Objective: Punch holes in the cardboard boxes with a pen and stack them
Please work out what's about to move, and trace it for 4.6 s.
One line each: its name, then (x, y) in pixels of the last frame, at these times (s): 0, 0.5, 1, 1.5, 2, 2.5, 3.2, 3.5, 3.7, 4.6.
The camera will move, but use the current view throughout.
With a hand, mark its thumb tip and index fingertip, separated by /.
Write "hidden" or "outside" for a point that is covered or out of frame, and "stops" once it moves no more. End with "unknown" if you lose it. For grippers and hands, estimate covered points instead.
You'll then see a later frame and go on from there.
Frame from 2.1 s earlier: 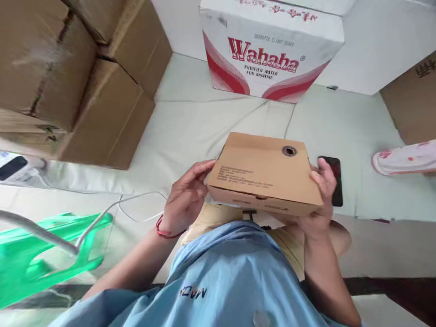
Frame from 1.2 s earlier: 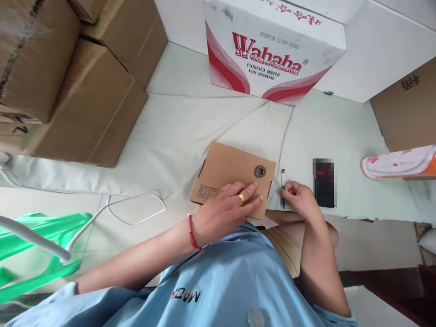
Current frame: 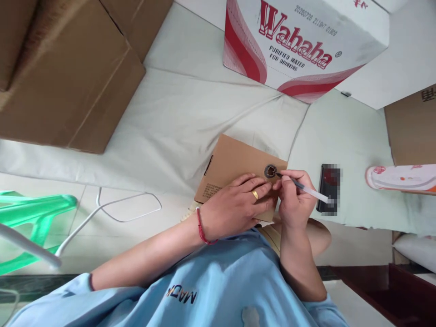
black and clear pen: (304, 188) (300, 185) (299, 182) (299, 183) (305, 182) (303, 183) (310, 183) (310, 182) (310, 181) (307, 172)
left hand: (261, 212)/(274, 201) (262, 218)/(271, 202) (263, 220)/(269, 203) stops
right hand: (284, 175)/(281, 174) (279, 170)/(275, 171) (278, 169)/(275, 170) (276, 169)/(273, 172) (281, 173)/(277, 178) (278, 173)/(275, 177) (286, 173)/(282, 178) (288, 172)/(283, 176) (289, 171)/(284, 176) (285, 162)/(279, 169)

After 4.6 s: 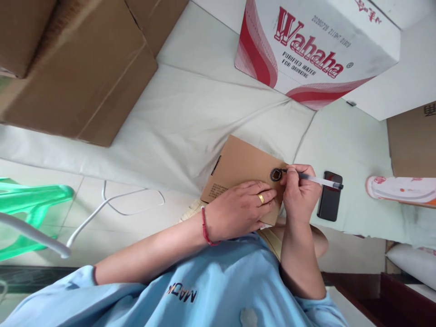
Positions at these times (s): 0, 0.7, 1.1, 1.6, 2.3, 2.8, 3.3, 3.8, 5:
small brown cardboard box: (247, 180) (247, 180) (254, 177) (255, 177) (262, 177) stops
black and clear pen: (313, 178) (307, 198) (298, 193) stops
black smartphone: (330, 196) (330, 196) (330, 196) (331, 193) (324, 203) (308, 203) (297, 197) (295, 197) (335, 214)
left hand: (266, 225)/(277, 202) (265, 220)/(275, 204) (286, 211)/(288, 193) (244, 207)/(247, 180) (256, 206)/(264, 184) (257, 206)/(265, 185) (259, 207)/(266, 186) (256, 206)/(265, 185) (221, 171)/(219, 164)
right hand: (292, 167)/(285, 174) (301, 192)/(304, 207) (323, 197)/(336, 194) (316, 193)/(336, 196) (311, 202)/(326, 204) (287, 205)/(312, 197) (277, 199)/(303, 193) (277, 202)/(303, 192) (306, 205)/(297, 193)

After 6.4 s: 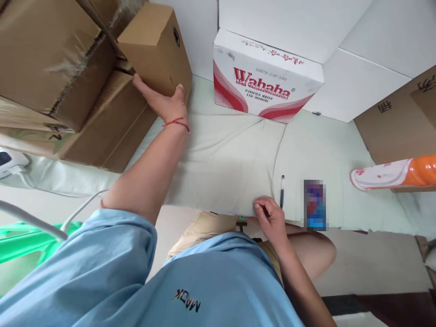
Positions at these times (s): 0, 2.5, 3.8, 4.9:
small brown cardboard box: hidden (197, 121) (250, 182) (258, 184)
black and clear pen: (282, 193) (282, 193) (321, 213) (312, 219)
left hand: (180, 93)/(136, 74) (216, 156)/(202, 155) (212, 207)/(220, 195) (234, 190)/(221, 203)
right hand: (259, 205)/(254, 207) (258, 205)/(254, 207) (311, 191)/(306, 189) (300, 196)/(293, 196)

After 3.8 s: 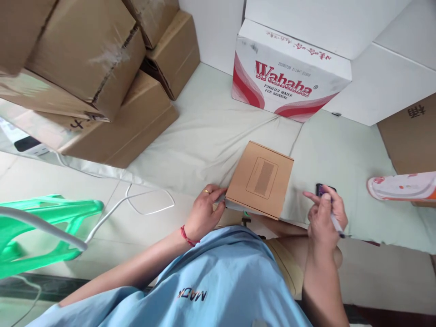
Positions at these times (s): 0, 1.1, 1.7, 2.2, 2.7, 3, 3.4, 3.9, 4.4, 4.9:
small brown cardboard box: (261, 180) (271, 182) (276, 188) (275, 190) (274, 186) (259, 182) (258, 176) (285, 192) (281, 217) (271, 196)
black and clear pen: (333, 219) (325, 224) (319, 221) (319, 220) (320, 222) (320, 234) (337, 238) (349, 245) (349, 243) (321, 222)
left hand: (222, 200)/(230, 190) (249, 186)/(232, 197) (277, 225)/(247, 218) (278, 227)/(250, 210) (257, 204)/(244, 202) (244, 191)/(237, 186) (233, 189)/(233, 187) (249, 223)/(249, 187) (230, 194)/(248, 178) (241, 181)/(239, 169)
right hand: (325, 195)/(319, 192) (314, 199)/(305, 198) (307, 203)/(301, 201) (308, 203)/(303, 201) (308, 205)/(303, 202) (305, 212)/(298, 206) (320, 214)/(315, 209) (335, 215)/(322, 209) (337, 212)/(316, 202) (307, 205)/(302, 197)

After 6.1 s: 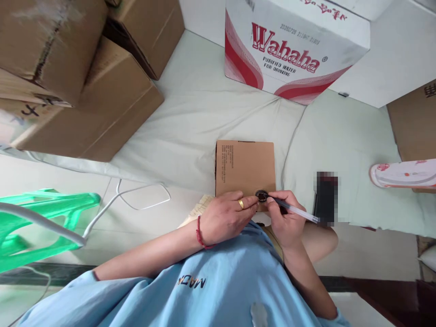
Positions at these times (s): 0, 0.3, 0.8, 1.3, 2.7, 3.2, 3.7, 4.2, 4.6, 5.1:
black and clear pen: (293, 209) (289, 210) (287, 210) (290, 206) (292, 210) (305, 203) (289, 189) stops
black smartphone: (326, 197) (326, 197) (326, 197) (326, 197) (326, 197) (326, 197) (326, 197) (326, 197) (313, 204) (304, 221)
left hand: (254, 213)/(260, 210) (254, 213)/(257, 213) (254, 211)/(247, 216) (256, 210)/(255, 209) (255, 210)/(254, 208) (256, 210)/(254, 209) (261, 212)/(257, 211) (256, 212)/(254, 214) (256, 213)/(256, 213) (252, 216)/(259, 209)
right hand: (268, 196)/(267, 197) (266, 196)/(265, 196) (263, 198)/(262, 199) (267, 195)/(266, 195) (270, 204)/(268, 207) (283, 194)/(280, 193) (302, 190)/(308, 188) (313, 203)/(335, 205) (300, 213)/(318, 209) (292, 232)/(310, 215)

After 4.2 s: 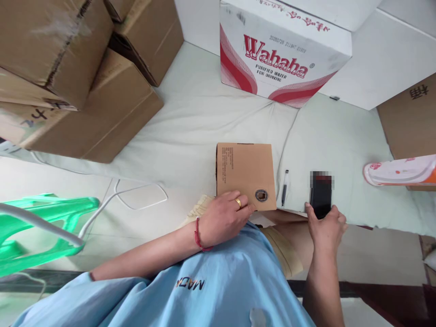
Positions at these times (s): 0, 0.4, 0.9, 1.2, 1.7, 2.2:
black smartphone: (321, 195) (308, 203) (298, 218) (271, 215) (270, 220) (308, 201)
left hand: (251, 210)/(249, 212) (250, 210)/(251, 211) (246, 212)/(253, 206) (234, 207)/(239, 198) (225, 208)/(225, 198) (207, 195)/(213, 209)
right hand: (308, 202)/(331, 203) (297, 212)/(315, 209) (287, 229)/(305, 213) (255, 230)/(287, 209) (252, 232)/(285, 213) (288, 211)/(318, 202)

